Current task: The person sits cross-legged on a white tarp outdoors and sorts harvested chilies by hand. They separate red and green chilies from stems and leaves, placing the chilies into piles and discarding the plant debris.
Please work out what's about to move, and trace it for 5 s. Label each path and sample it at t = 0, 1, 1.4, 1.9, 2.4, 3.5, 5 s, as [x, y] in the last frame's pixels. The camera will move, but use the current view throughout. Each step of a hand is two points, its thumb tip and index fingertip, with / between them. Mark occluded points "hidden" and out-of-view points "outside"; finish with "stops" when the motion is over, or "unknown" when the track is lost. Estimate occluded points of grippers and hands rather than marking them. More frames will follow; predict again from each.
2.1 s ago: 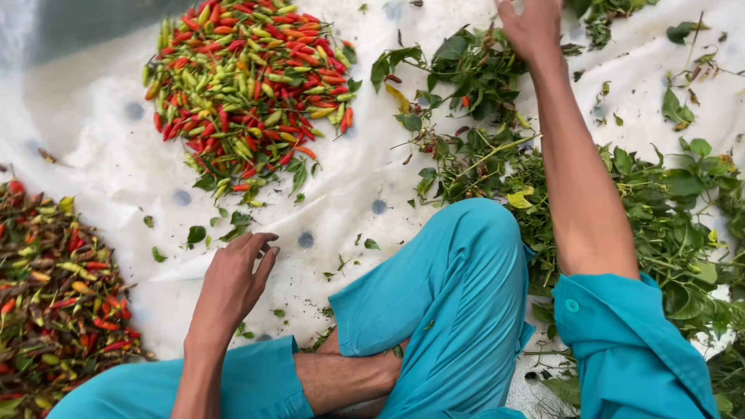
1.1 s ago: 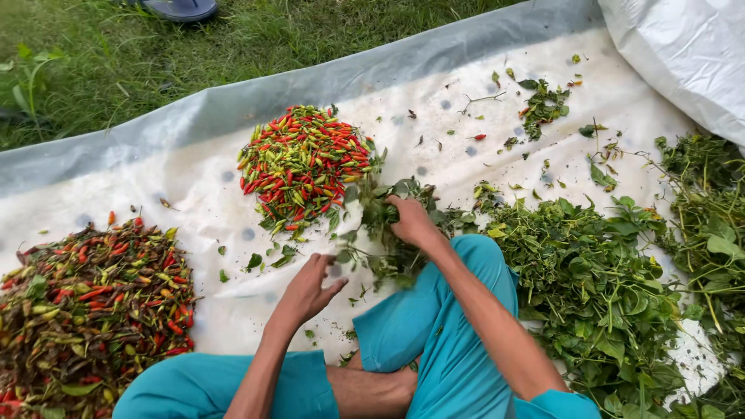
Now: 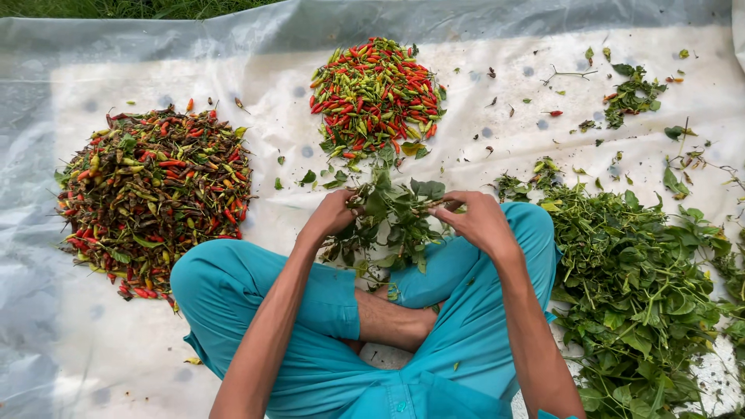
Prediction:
bunch of leafy chili stems: [387, 223] [387, 226] [398, 224] [380, 217] [372, 233] stops
leafy chili sprig: hidden hidden hidden [414, 178] [398, 157] [385, 179] [384, 174]
left hand: [367, 208]/[358, 208] [349, 234]/[368, 223] [377, 251]/[373, 211] [360, 235]/[359, 230] [343, 161]/[341, 148] [369, 202]/[369, 197] [365, 186]/[364, 178]
right hand: [432, 210]/[441, 200] [405, 234]/[397, 231] [434, 173]/[434, 177] [440, 147]/[440, 150] [451, 142]/[451, 143] [395, 187]/[396, 195] [407, 174]/[403, 178]

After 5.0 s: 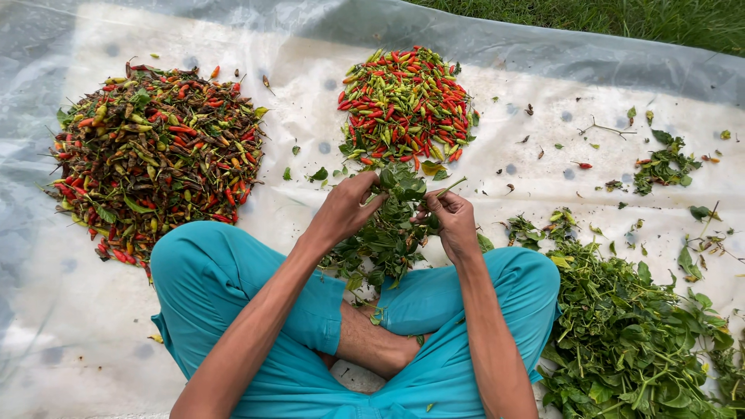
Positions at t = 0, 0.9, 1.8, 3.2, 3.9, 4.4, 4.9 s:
left hand: [383, 197]/[383, 189] [377, 217]/[379, 207] [367, 189]/[375, 194] [380, 197]/[393, 186] [390, 195]/[393, 198] [400, 213]/[397, 219] [400, 231]/[397, 242]

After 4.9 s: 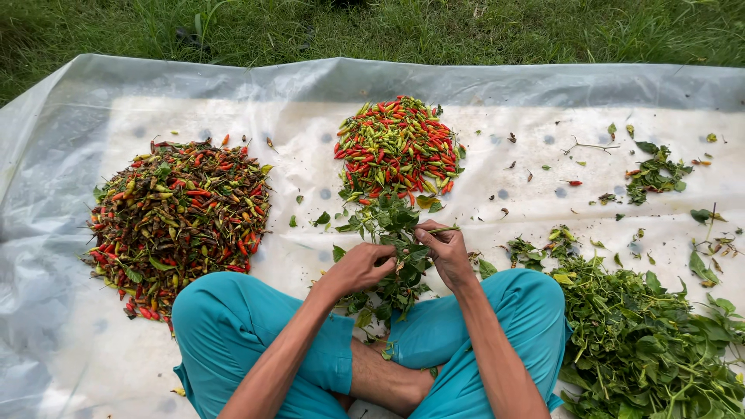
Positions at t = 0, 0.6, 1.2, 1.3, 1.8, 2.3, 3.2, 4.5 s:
left hand: [396, 259]/[394, 270] [388, 256]/[399, 259] [360, 221]/[374, 219] [336, 206]/[351, 206] [206, 169]/[224, 177] [231, 179]/[246, 188] [370, 221]/[371, 205] [391, 258]/[403, 251]

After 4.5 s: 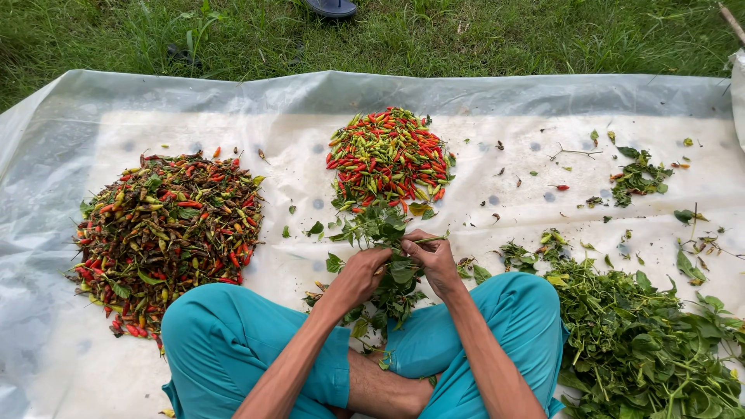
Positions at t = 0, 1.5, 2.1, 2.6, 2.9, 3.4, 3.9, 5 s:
leafy chili sprig: [384, 230] [389, 226] [387, 228] [378, 229] [385, 228] [382, 222] [392, 226] [415, 217]
left hand: [381, 267]/[393, 260] [362, 247]/[378, 244] [382, 267]/[387, 266] [376, 267]/[386, 258] [318, 244]/[328, 233] [190, 186]/[201, 186] [354, 212]/[360, 217] [352, 211]/[361, 211]
right hand: [403, 241]/[400, 240] [410, 235]/[406, 234] [397, 243]/[396, 237] [392, 245]/[391, 241] [405, 237]/[404, 232] [402, 238]/[400, 234] [416, 235]/[411, 237] [444, 226]/[440, 228]

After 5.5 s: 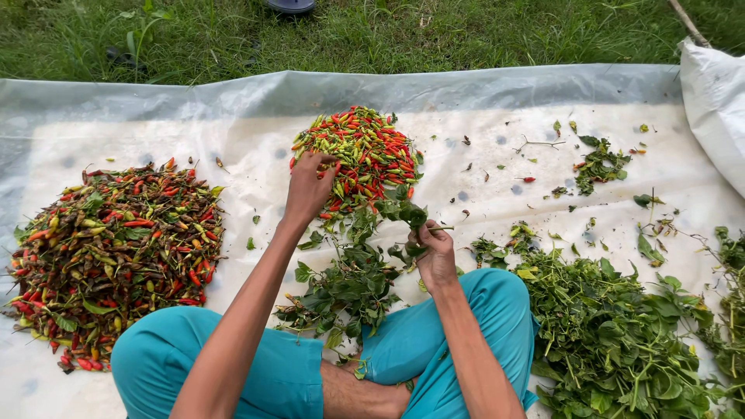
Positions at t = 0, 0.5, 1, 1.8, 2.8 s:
leafy chili sprig: [398, 214] [364, 235] [347, 230] [378, 228] [559, 278]
left hand: [331, 167]/[335, 159] [339, 229]/[345, 210] [333, 227]/[331, 203] [326, 220]/[334, 206] [365, 274]/[365, 258]
right hand: [420, 225]/[419, 227] [376, 243]/[373, 231] [386, 243]/[385, 231] [378, 254]/[369, 253] [554, 297]/[543, 303]

